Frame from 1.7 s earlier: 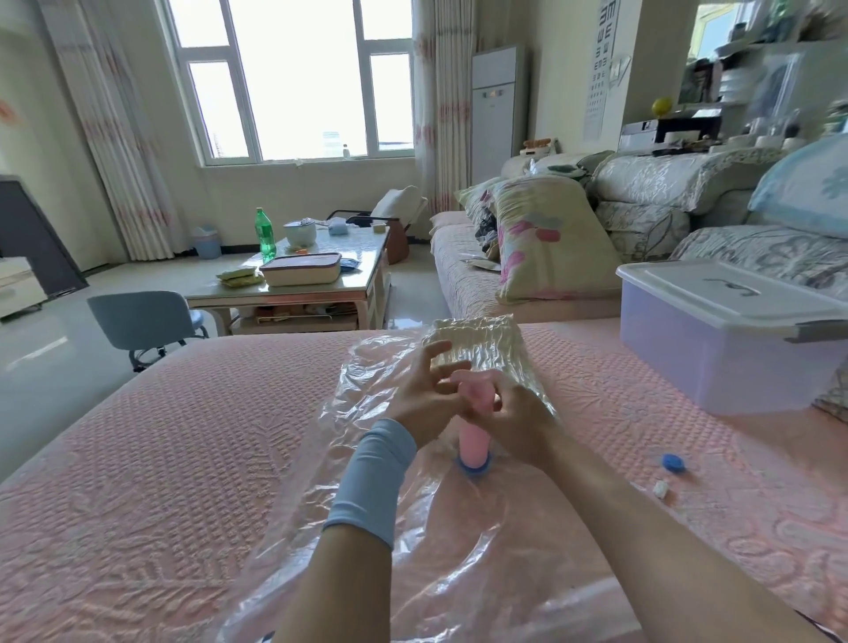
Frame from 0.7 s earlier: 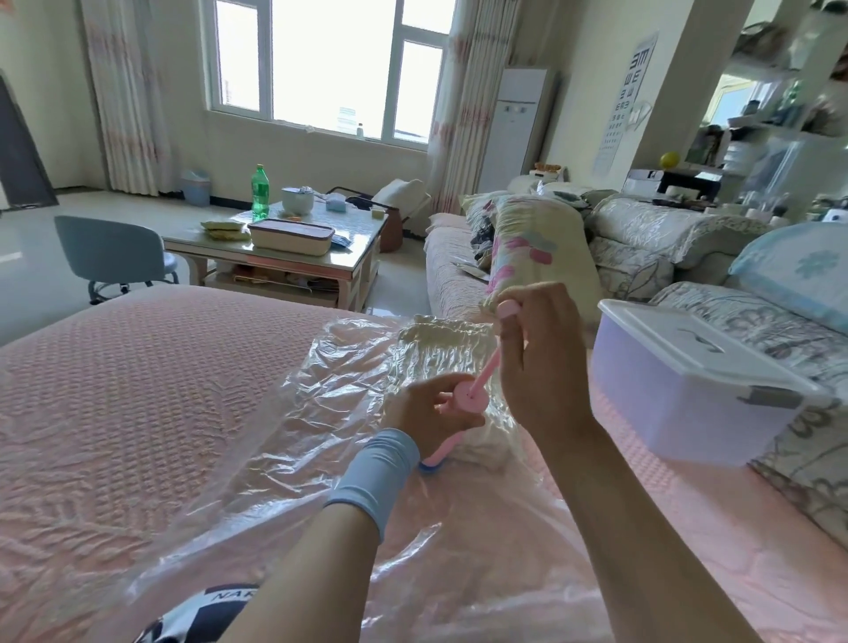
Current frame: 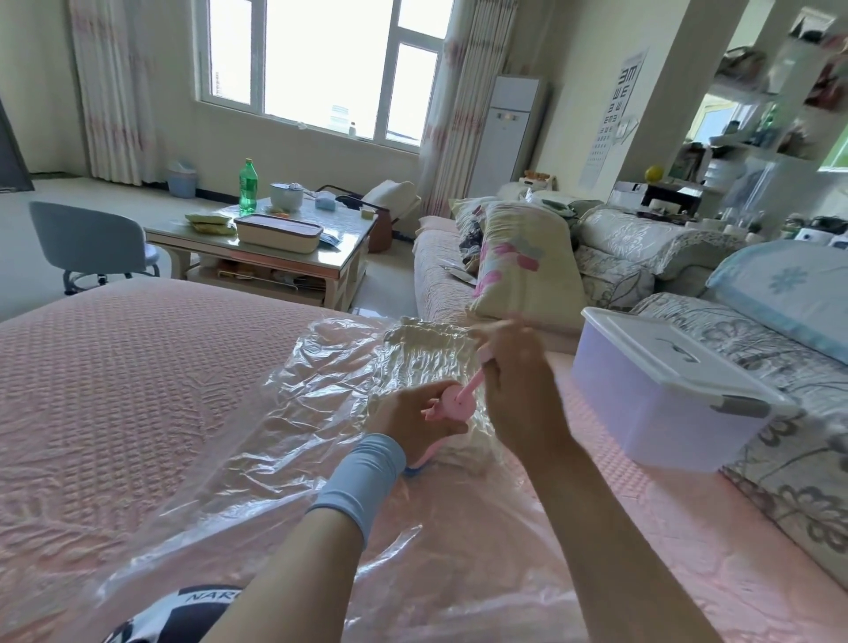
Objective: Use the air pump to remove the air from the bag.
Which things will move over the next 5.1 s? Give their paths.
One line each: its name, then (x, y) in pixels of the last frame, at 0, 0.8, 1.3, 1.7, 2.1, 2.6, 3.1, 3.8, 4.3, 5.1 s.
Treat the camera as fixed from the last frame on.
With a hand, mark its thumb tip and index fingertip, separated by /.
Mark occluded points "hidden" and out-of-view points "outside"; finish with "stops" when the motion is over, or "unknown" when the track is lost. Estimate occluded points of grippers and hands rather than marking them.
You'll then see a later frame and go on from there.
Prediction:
right hand: (488, 351)/(472, 341) (465, 396)/(444, 381) (520, 312)/(501, 306) (473, 360)/(461, 356) (476, 363)/(459, 351) (522, 295)/(508, 291) (465, 366)/(455, 366) (461, 376)/(454, 377) (468, 373)/(455, 371) (462, 394)/(446, 378)

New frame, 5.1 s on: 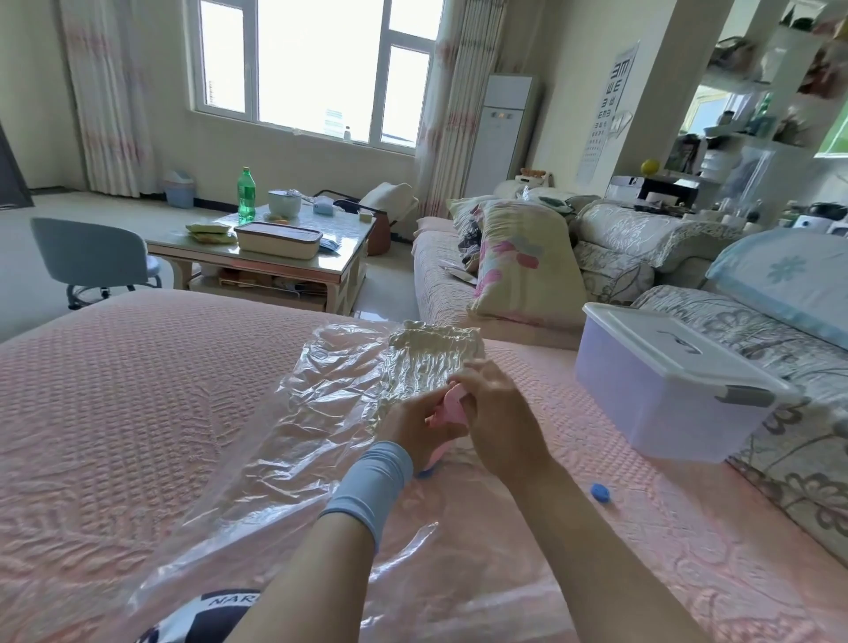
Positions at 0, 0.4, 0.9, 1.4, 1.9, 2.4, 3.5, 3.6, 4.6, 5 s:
pink hand air pump: (447, 422) (453, 410) (447, 420) (450, 420) (453, 412) (441, 426) (421, 402) (421, 404) (417, 414) (419, 404)
left hand: (472, 428)/(467, 400) (462, 427)/(459, 388) (467, 424)/(464, 401) (467, 430)/(467, 399) (459, 424)/(458, 388) (455, 425)/(454, 416) (394, 254)/(395, 258) (392, 261)/(397, 262) (417, 362)/(421, 369) (421, 293)/(417, 302)
right hand: (469, 393)/(452, 378) (506, 310)/(492, 306) (463, 382)/(451, 377) (484, 353)/(468, 339) (499, 302)/(488, 298) (450, 395)/(438, 381) (394, 406)/(407, 376) stops

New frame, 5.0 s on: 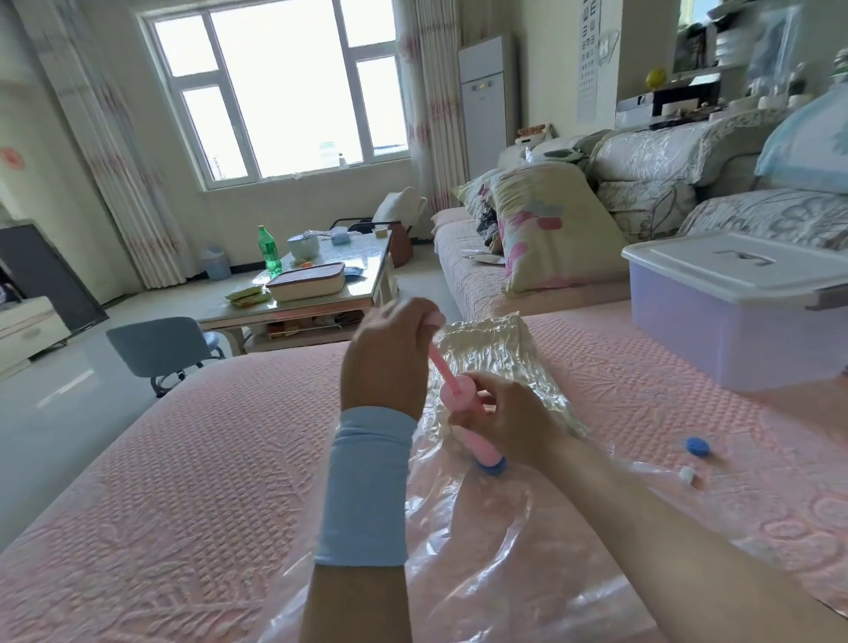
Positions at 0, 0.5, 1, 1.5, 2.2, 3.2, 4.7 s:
pink hand air pump: (466, 412) (474, 425) (462, 416) (480, 424) (492, 426) (500, 418) (500, 424)
left hand: (430, 306)/(430, 315) (460, 382)/(470, 381) (408, 288)/(412, 292) (465, 392)/(479, 357) (515, 420)/(506, 391) (522, 419)/(501, 381) (520, 425)/(506, 398)
right hand: (447, 419)/(452, 384) (450, 415)/(452, 396) (444, 423)/(448, 390) (455, 414)/(460, 383) (488, 383)/(481, 379) (504, 364)/(496, 367) (509, 395)/(497, 395)

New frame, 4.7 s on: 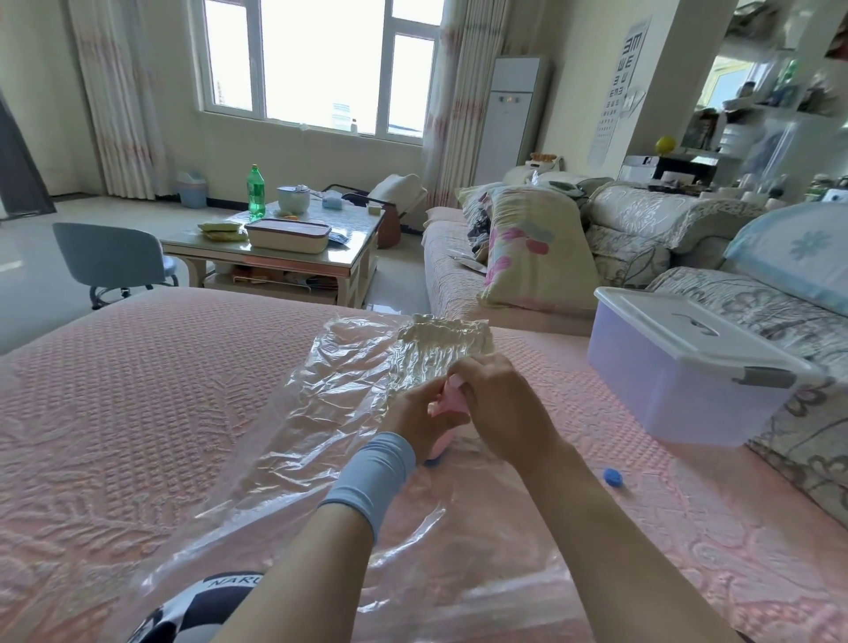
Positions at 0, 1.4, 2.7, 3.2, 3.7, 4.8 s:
pink hand air pump: (449, 411) (466, 418) (471, 418) (463, 422) (478, 418) (476, 421)
left hand: (467, 417)/(461, 389) (481, 432)/(472, 394) (482, 429)/(477, 394) (480, 433)/(475, 406) (484, 432)/(478, 395) (491, 438)/(487, 397)
right hand: (466, 385)/(454, 383) (496, 369)/(477, 356) (507, 331)/(500, 331) (485, 404)/(468, 394) (535, 308)/(521, 304) (513, 335)/(502, 328)

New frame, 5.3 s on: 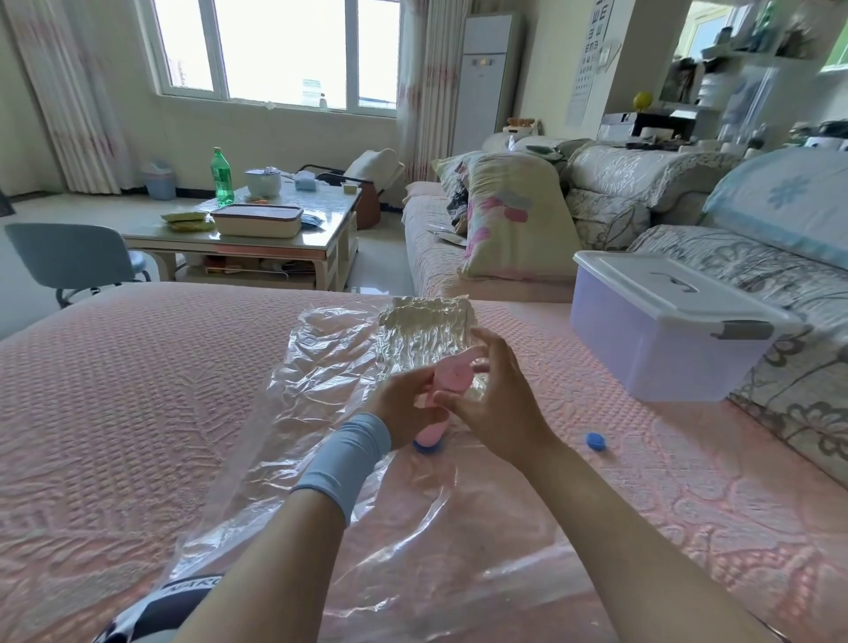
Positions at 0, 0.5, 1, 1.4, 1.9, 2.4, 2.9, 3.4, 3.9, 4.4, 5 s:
pink hand air pump: (444, 395) (440, 397) (445, 392) (448, 396) (444, 393) (448, 386) (468, 372) (545, 383) (548, 403) (549, 391) (549, 391)
blue valve cap: (595, 440) (595, 440) (595, 440) (595, 440) (595, 440) (595, 440) (595, 440) (600, 437) (605, 433) (485, 397) (436, 385)
left hand: (445, 411)/(451, 391) (458, 420)/(445, 371) (457, 420)/(447, 372) (457, 416)/(453, 383) (455, 418)/(440, 382) (461, 407)/(443, 374) (481, 376)/(463, 350) (554, 392)/(548, 368) (558, 395)/(555, 375) (444, 406)/(447, 376) (392, 407)/(391, 371)
right hand: (434, 401)/(466, 336) (427, 403)/(438, 362) (428, 395)/(442, 348) (424, 396)/(447, 367) (428, 397)/(452, 358) (435, 384)/(454, 355) (480, 353)/(485, 328) (564, 388)/(558, 373) (596, 443)/(577, 431) (466, 407)/(466, 393) (435, 395)/(436, 380)

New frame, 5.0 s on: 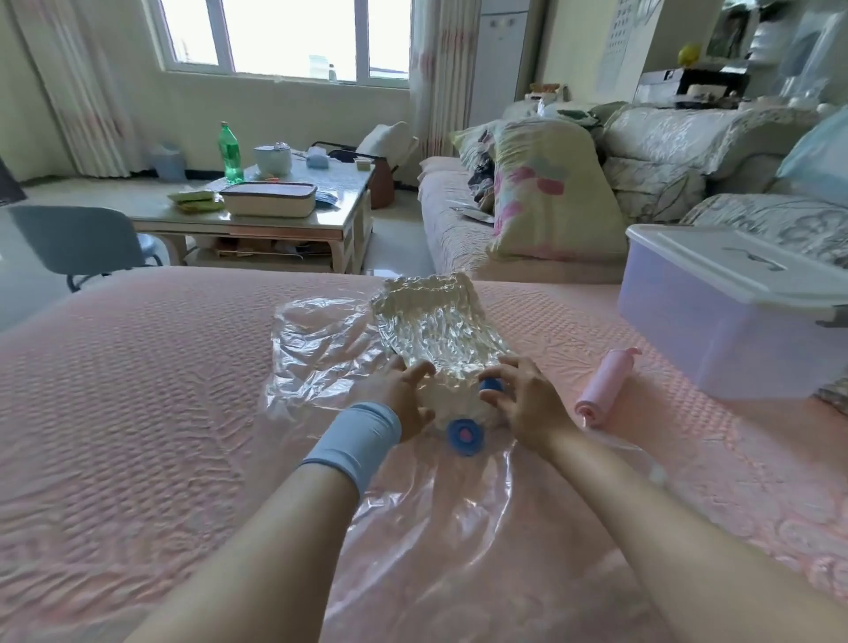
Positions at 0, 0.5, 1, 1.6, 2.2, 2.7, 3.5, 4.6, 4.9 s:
blue valve cap: (492, 387) (453, 431) (447, 433) (449, 433) (450, 440) (449, 435) (451, 434) (431, 440) (431, 440)
clear vacuum bag with folded cloth: (417, 441) (419, 443) (418, 447) (418, 449) (417, 448) (417, 451) (416, 445) (401, 435) (405, 424)
left hand: (432, 409)/(430, 367) (444, 391)/(452, 356) (439, 395)/(450, 361) (436, 395)/(449, 360) (434, 396)/(450, 361) (428, 408)/(448, 360) (434, 407)/(446, 358) (450, 387)/(440, 352) (578, 405)/(588, 385)
right hand: (483, 395)/(482, 377) (470, 439)/(458, 420) (461, 437)/(457, 420) (468, 440)/(459, 425) (446, 420)/(487, 418) (446, 431)/(467, 416) (461, 432)/(460, 419) (522, 390)/(516, 358) (592, 413)/(608, 390)

